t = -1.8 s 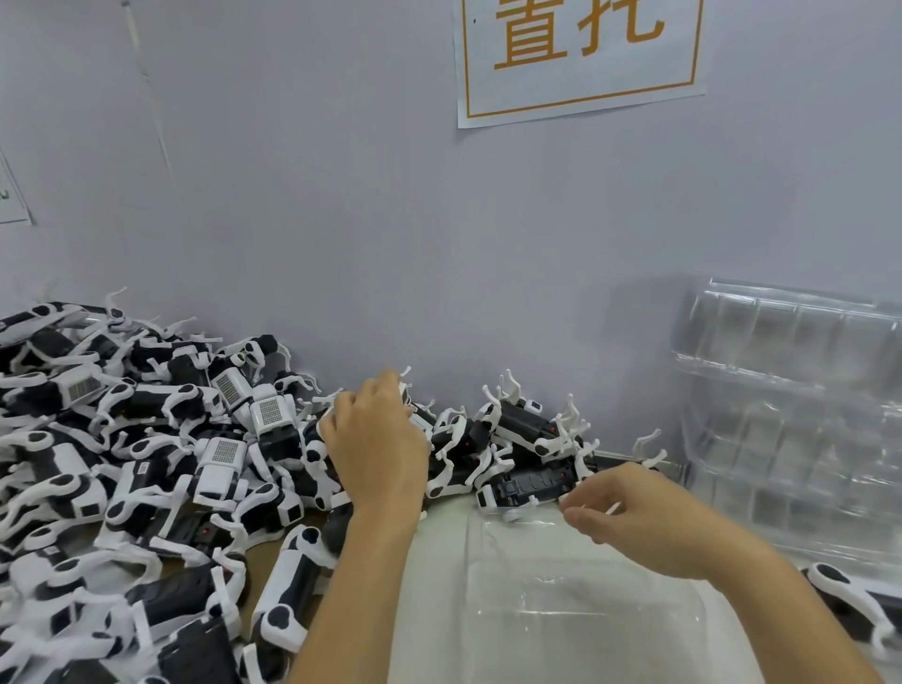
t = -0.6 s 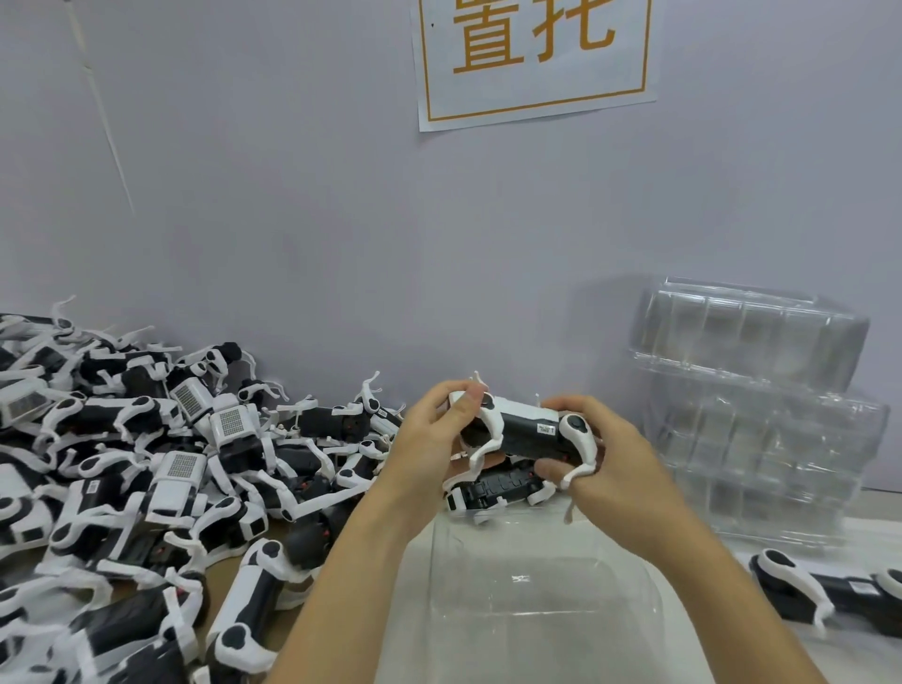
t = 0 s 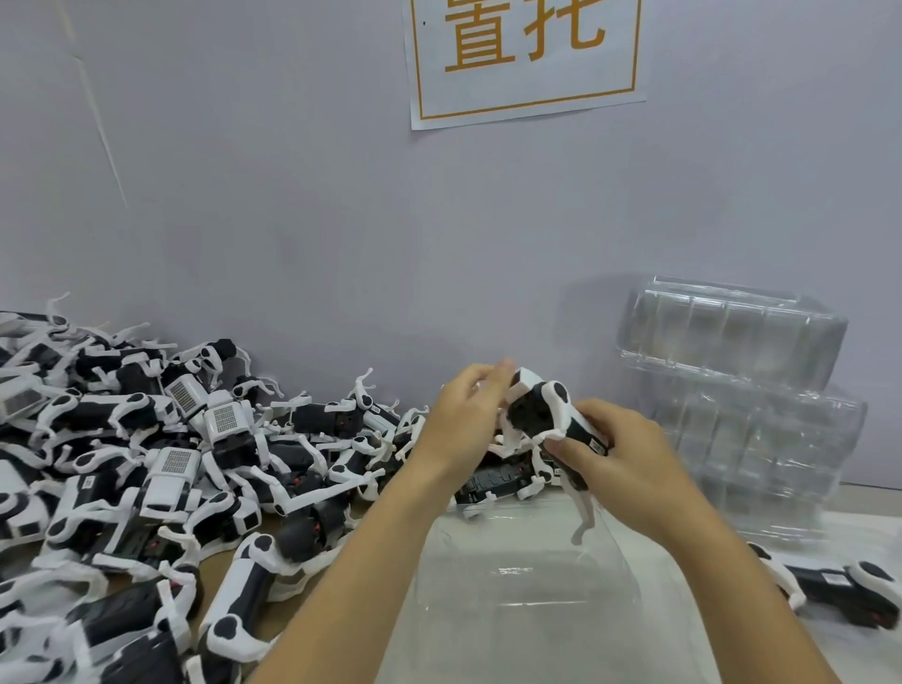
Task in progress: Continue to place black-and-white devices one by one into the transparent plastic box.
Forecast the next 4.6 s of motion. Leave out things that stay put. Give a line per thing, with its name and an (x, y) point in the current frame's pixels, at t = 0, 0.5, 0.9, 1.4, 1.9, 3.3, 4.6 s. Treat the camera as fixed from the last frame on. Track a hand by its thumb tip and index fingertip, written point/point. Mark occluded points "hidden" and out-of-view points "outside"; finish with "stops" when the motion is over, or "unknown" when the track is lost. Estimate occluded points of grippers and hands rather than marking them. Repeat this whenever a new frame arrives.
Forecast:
black-and-white robot dog toy: (552, 420) (503, 481) (514, 502) (500, 533) (505, 541) (508, 560) (531, 564)
clear plastic tray: (524, 592) (532, 605) (533, 606) (527, 604) (529, 605) (529, 616) (540, 608)
left hand: (508, 360)/(522, 378) (451, 524)/(469, 518) (447, 522)/(468, 520) (467, 508)/(481, 511) (478, 518)/(481, 505) (493, 521)/(490, 519) (504, 523)/(488, 526)
right hand: (544, 434)/(558, 444) (509, 497)/(507, 484) (512, 524)/(508, 490) (502, 560)/(498, 513) (505, 563)/(496, 520) (508, 568)/(492, 522) (556, 540)/(558, 530)

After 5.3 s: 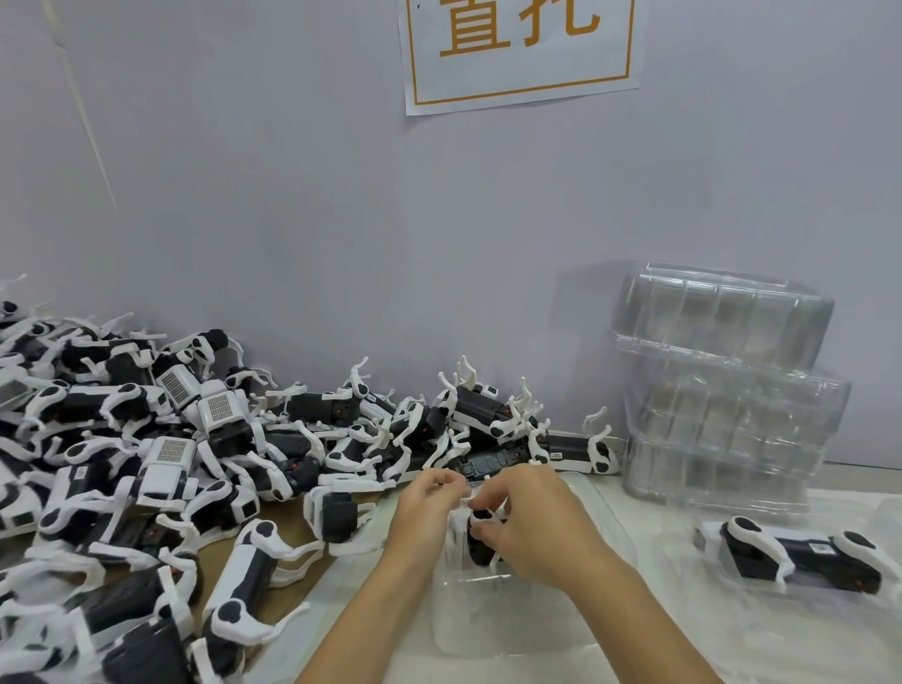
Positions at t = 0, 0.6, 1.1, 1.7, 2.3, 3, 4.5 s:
black-and-white robot dog toy: (490, 536) (520, 533) (524, 533) (489, 539) (526, 534) (525, 536) (540, 517)
clear plastic tray: (528, 571) (529, 570) (532, 571) (526, 577) (534, 573) (533, 574) (560, 521)
left hand: (464, 488)/(468, 488) (466, 493)/(469, 486) (457, 492)/(468, 484) (462, 496)/(469, 485) (512, 491)/(515, 489) (509, 528)/(491, 510) (562, 585)/(554, 495)
right hand: (469, 516)/(462, 495) (516, 493)/(505, 492) (541, 512)/(542, 509) (468, 520)/(462, 524) (538, 484)/(526, 470) (536, 511)/(538, 506) (568, 433)/(560, 440)

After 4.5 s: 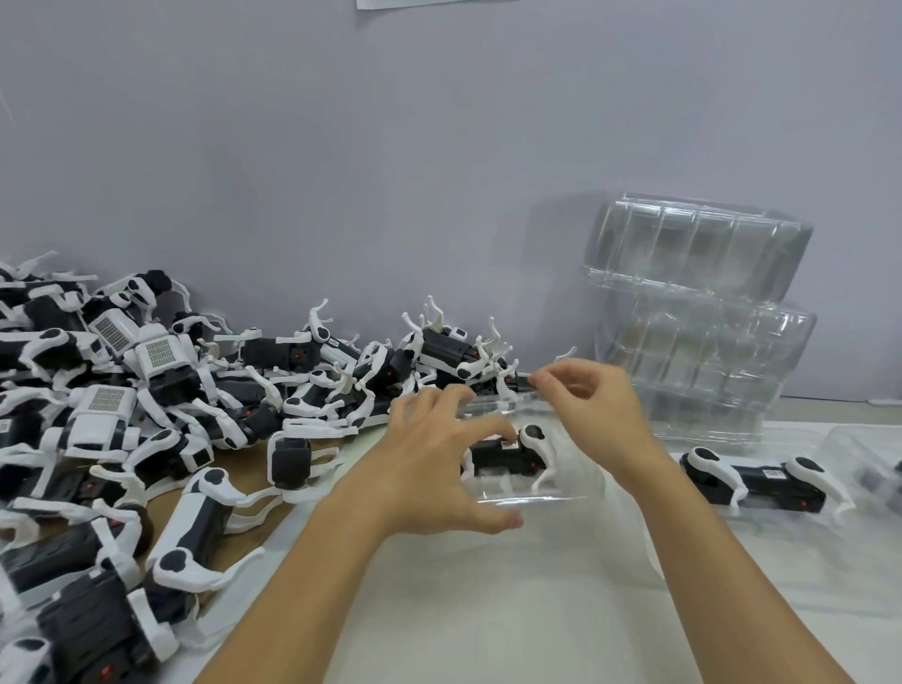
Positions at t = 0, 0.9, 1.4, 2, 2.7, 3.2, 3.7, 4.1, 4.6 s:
black-and-white robot dog toy: (505, 456) (490, 403) (454, 378) (490, 395) (470, 394) (425, 344) (411, 349) (442, 372) (442, 383)
clear plastic tray: (524, 458) (504, 416) (485, 373) (495, 403) (480, 384) (417, 352) (403, 356) (433, 380) (433, 392)
left hand: (524, 519)/(519, 433) (498, 489)/(491, 407) (502, 421)/(458, 376) (509, 471)/(475, 398) (501, 450)/(461, 392) (362, 333)/(432, 353) (343, 341)/(425, 355) (375, 349)/(438, 367) (369, 362)/(428, 378)
right hand: (536, 372)/(527, 379) (517, 393)/(528, 339) (587, 358)/(572, 339) (491, 399)/(488, 365) (519, 338)/(506, 331) (473, 374)/(462, 362) (404, 410)/(394, 372) (462, 349)/(462, 343) (454, 351)/(462, 333)

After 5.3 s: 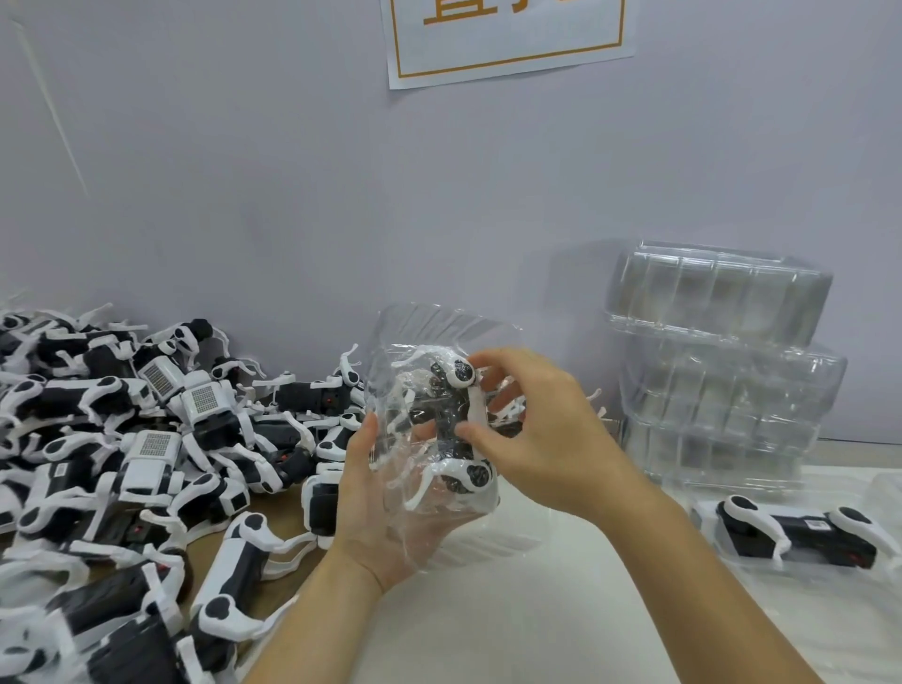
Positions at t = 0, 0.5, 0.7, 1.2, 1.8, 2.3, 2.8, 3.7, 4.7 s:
black-and-white robot dog toy: (455, 420) (437, 405) (428, 391) (461, 335) (463, 344) (518, 482) (547, 525) (632, 524) (832, 524)
clear plastic tray: (451, 430) (430, 419) (416, 405) (452, 349) (452, 354) (524, 507) (558, 561) (652, 559) (830, 547)
black-and-white robot dog toy: (803, 536) (803, 536) (803, 536) (803, 536) (803, 536) (803, 536) (803, 536) (898, 538) outside
left hand: (397, 408)/(462, 416) (376, 404)/(461, 409) (366, 389)/(456, 398) (355, 344)/(398, 345) (409, 336)/(459, 354) (555, 535)/(514, 474) (517, 453)/(484, 466) (548, 459)/(551, 501) (616, 360)/(618, 370)
right hand: (457, 419)/(460, 363) (457, 470)/(459, 425) (437, 463)/(435, 429) (479, 427)/(491, 390) (494, 416)/(507, 400) (606, 408)/(594, 403) (529, 466)/(518, 451) (606, 406)/(587, 400) (685, 376)/(665, 359)

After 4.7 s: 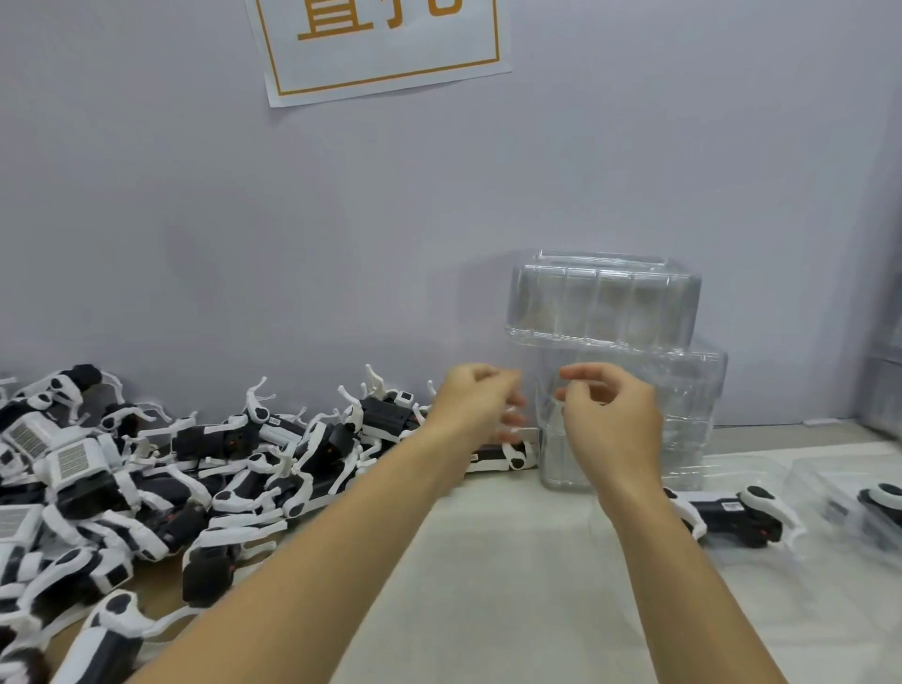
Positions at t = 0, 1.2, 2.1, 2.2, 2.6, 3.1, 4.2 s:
stack of clear plastic trays: (605, 302) (390, 313) (454, 471) (458, 473) (461, 474) (352, 419) (471, 464)
clear plastic tray: hidden hidden hidden hidden hidden (603, 351) (643, 314)
left hand: (515, 375)/(518, 385) (286, 317)/(301, 306) (386, 383)/(416, 386) (390, 386)/(421, 393) (402, 398)/(412, 404) (252, 402)/(254, 384) (419, 435)/(400, 410)
right hand: (578, 386)/(558, 371) (486, 323)/(455, 322) (455, 398)/(438, 411) (456, 399)/(437, 415) (463, 398)/(447, 419) (642, 325)/(608, 333) (712, 281)/(665, 280)

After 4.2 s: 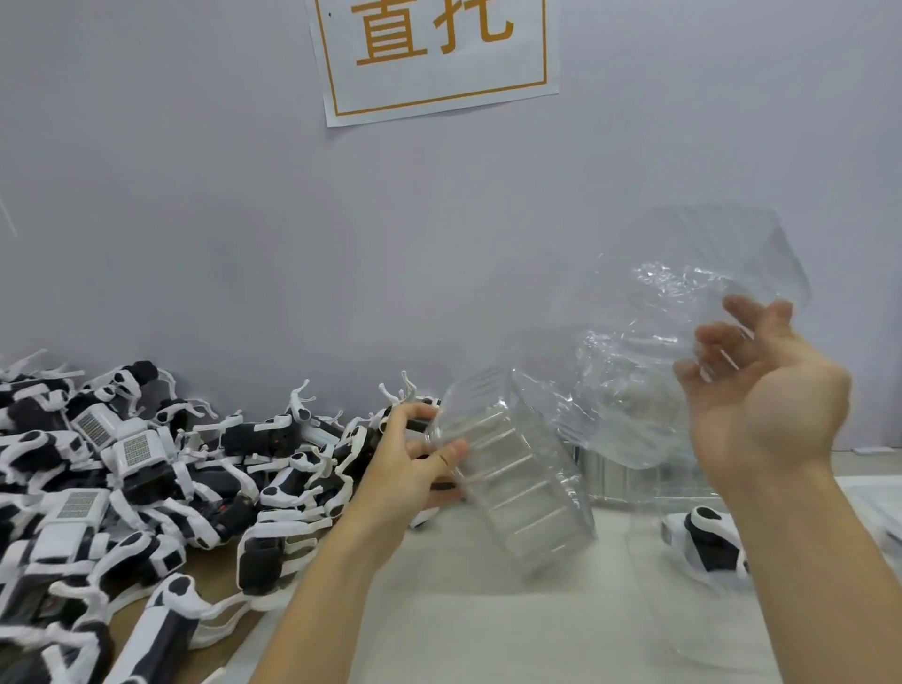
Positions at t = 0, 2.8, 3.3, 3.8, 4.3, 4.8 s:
stack of clear plastic trays: (513, 472) hidden hidden (680, 327) stops
clear plastic tray: (684, 331) (467, 576) stops
black-and-white robot dog toy: (430, 425) (430, 425) (429, 427) (429, 429) (428, 431) (432, 377)

